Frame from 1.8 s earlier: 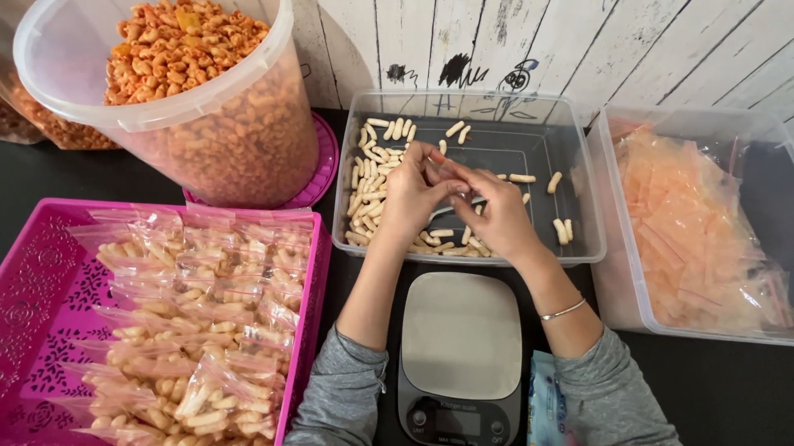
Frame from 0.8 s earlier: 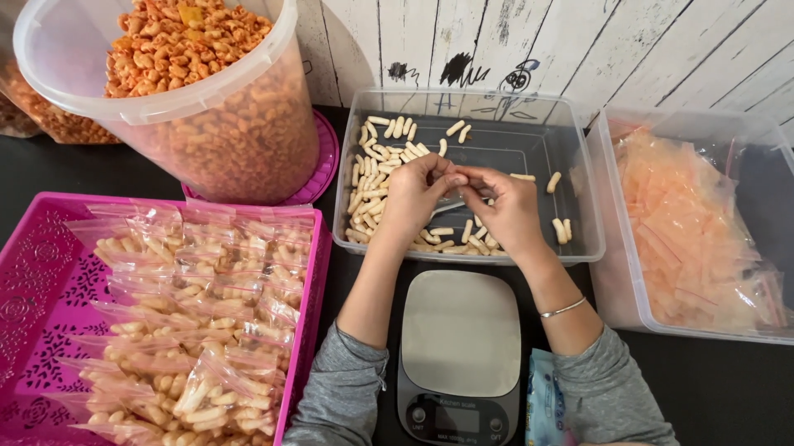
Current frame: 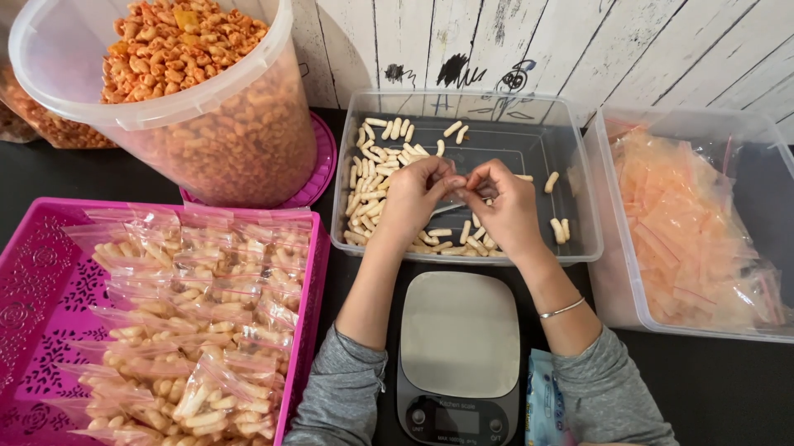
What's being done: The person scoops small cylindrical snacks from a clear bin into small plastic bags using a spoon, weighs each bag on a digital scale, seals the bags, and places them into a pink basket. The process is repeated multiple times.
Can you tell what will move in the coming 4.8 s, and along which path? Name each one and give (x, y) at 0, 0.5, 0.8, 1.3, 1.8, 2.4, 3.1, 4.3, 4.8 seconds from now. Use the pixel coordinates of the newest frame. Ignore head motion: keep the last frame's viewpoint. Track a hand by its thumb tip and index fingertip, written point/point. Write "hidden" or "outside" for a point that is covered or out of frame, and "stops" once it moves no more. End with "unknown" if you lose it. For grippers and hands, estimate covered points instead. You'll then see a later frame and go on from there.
small clear zip bag: (458, 186) (461, 180) (461, 185) (459, 183) (452, 171) (446, 162) (443, 164) (433, 160) (450, 176)
metal spoon: (452, 206) (452, 206) (452, 206) (452, 206) (452, 206) (477, 191) (520, 191) (535, 165) (539, 158)
left hand: (463, 181)/(452, 186) (465, 182)/(457, 186) (483, 220)/(468, 144) (471, 216)/(467, 163) (470, 190)/(454, 154) (466, 177)/(445, 146) (466, 181)/(443, 146) (452, 177)/(428, 132) (464, 203)/(449, 145)
right hand: (460, 190)/(472, 185) (474, 181)/(461, 176) (468, 187)/(463, 172) (463, 186)/(463, 174) (491, 202)/(485, 195) (489, 182)/(489, 177) (556, 147)/(545, 153) (591, 148)/(584, 143) (595, 143)/(588, 137)

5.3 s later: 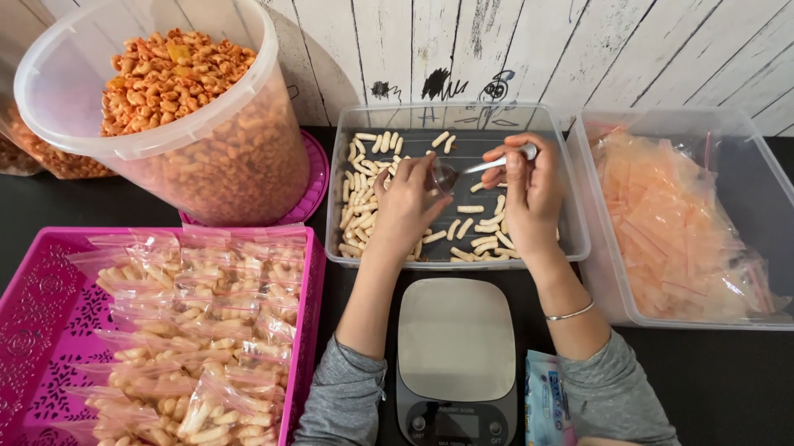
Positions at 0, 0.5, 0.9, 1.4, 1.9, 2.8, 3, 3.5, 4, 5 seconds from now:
small clear zip bag: (433, 181) (414, 166) (412, 167) (409, 167) (402, 166) (435, 182) (430, 184) (418, 165) (409, 161) (409, 162)
metal spoon: (483, 166) (488, 183) (464, 197) (457, 211) (510, 172) (472, 170) (470, 166) (534, 152) (488, 196) (484, 205)
left hand: (449, 204)/(431, 156) (437, 174)/(403, 142) (437, 172)/(404, 140) (437, 170)/(399, 136) (428, 167)/(386, 134) (454, 196)/(430, 150) (452, 192)/(423, 146) (438, 173)/(405, 136) (432, 167)/(391, 130) (433, 169)/(392, 130)
right hand: (516, 154)/(515, 142) (537, 154)/(529, 151) (487, 174)/(480, 172) (484, 184)/(478, 181) (567, 152)/(565, 146) (500, 161)/(500, 145) (509, 164)/(505, 148) (594, 142)/(593, 133) (528, 163)/(521, 160) (507, 171)/(502, 170)

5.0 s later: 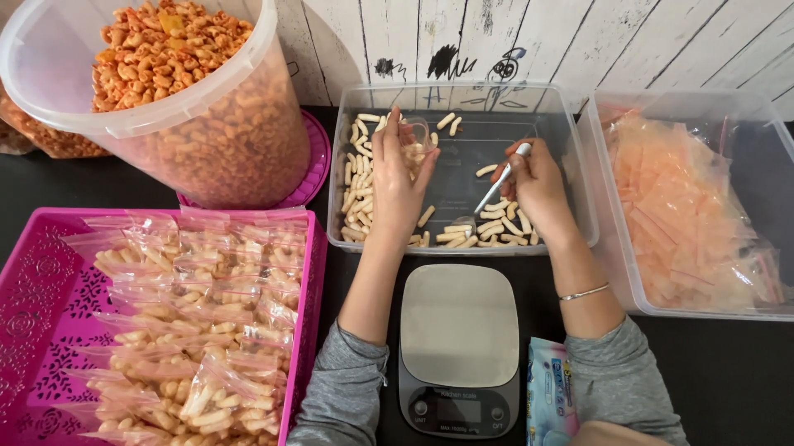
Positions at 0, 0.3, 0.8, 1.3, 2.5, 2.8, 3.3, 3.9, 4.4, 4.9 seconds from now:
small clear zip bag: (414, 144) (414, 143) (435, 161) (431, 158) (452, 167) (456, 180) (458, 176) (458, 185) (453, 192) (449, 197)
metal spoon: (493, 190) (496, 188) (534, 135) (508, 143) (464, 209) stops
left hand: (439, 151)/(397, 110) (438, 151)/(395, 110) (459, 174)/(424, 118) (453, 166)/(412, 116) (453, 159)/(439, 124) (455, 161)/(457, 155) (472, 179)/(455, 138) (450, 171)/(445, 134) (448, 165)/(432, 124) (448, 166)/(435, 126)
right hand: (516, 155)/(510, 153) (537, 151)/(531, 147) (603, 119)/(604, 112) (561, 155)/(576, 145) (449, 195)/(452, 164) (466, 166)/(469, 152) (466, 170)/(484, 155) (469, 172)/(481, 158) (467, 171)/(481, 159) (460, 179)/(475, 165)

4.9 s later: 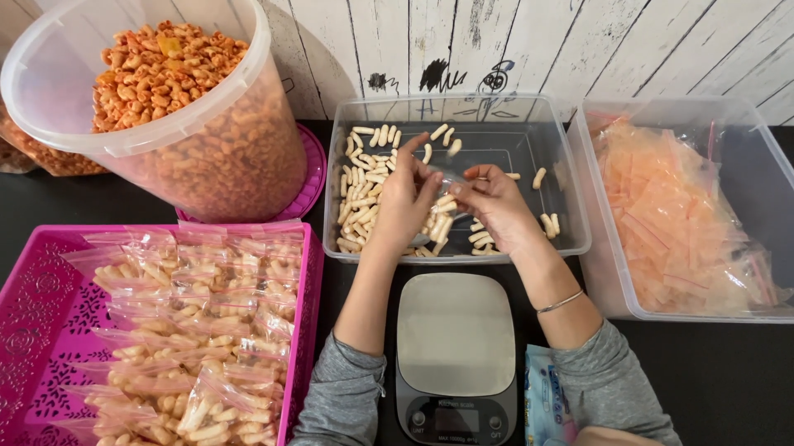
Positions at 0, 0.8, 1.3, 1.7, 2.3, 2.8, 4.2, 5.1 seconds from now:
small clear zip bag: (443, 207) (449, 181) (446, 187) (449, 199) (455, 263) (454, 310) (455, 305) (459, 294)
left hand: (441, 177)/(426, 138) (465, 186)/(451, 176) (456, 176)/(453, 175) (458, 185)/(454, 181) (461, 250)/(454, 244) (443, 295)/(435, 292) (427, 286)/(416, 270) (462, 318)/(451, 301)
right hand: (453, 189)/(468, 175) (467, 169)/(482, 167) (458, 172)/(480, 151) (460, 179)/(468, 176) (471, 233)/(476, 227) (471, 283)/(472, 271) (490, 287)/(495, 267) (467, 291)/(481, 268)

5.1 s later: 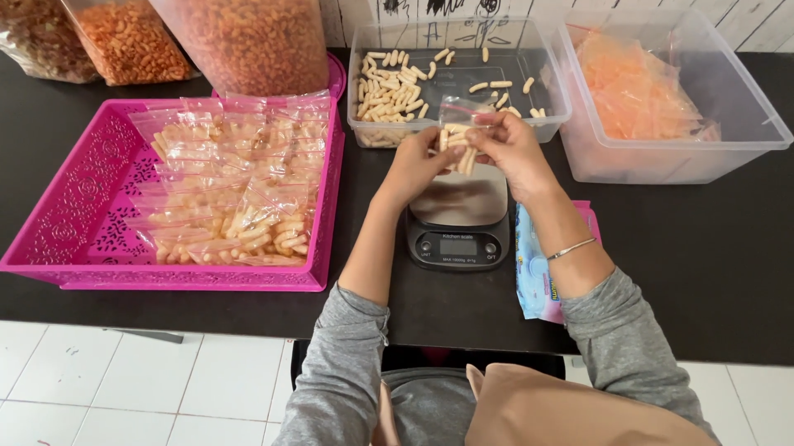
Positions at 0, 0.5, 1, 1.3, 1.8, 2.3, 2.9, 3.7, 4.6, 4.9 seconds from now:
small clear zip bag: (459, 138) (466, 105) (466, 95) (466, 95) (465, 94) (465, 90) (461, 85) (464, 91) (458, 170) (456, 171)
left hand: (462, 147)/(452, 146) (464, 97)/(459, 102) (460, 72)/(456, 85) (463, 74)/(458, 76) (461, 67)/(458, 73) (462, 61)/(457, 67) (459, 56)/(453, 72) (464, 92)/(453, 92) (437, 152)/(423, 143) (431, 144)/(416, 137)
right hand: (466, 134)/(477, 120) (474, 99)/(480, 91) (475, 79)/(480, 83) (473, 82)/(479, 89) (470, 78)/(472, 83) (468, 65)/(470, 71) (461, 67)/(465, 70) (466, 93)/(473, 88) (478, 156)/(496, 141) (481, 152)/(499, 141)

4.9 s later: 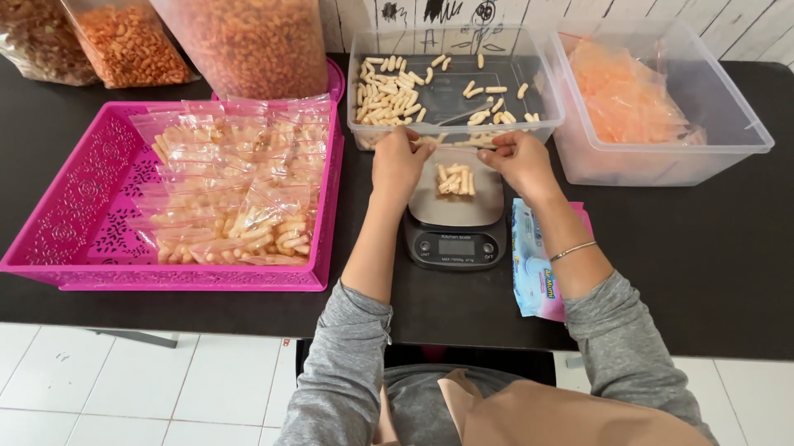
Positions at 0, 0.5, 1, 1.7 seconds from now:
small clear zip bag: (454, 175) (454, 175) (453, 171) (456, 138)
left hand: (430, 147)/(415, 141) (432, 153)/(417, 147) (444, 159)/(427, 142) (453, 111)/(449, 115)
right hand: (479, 155)/(496, 145) (470, 162)/(483, 152) (461, 167)/(474, 145) (459, 114)/(463, 113)

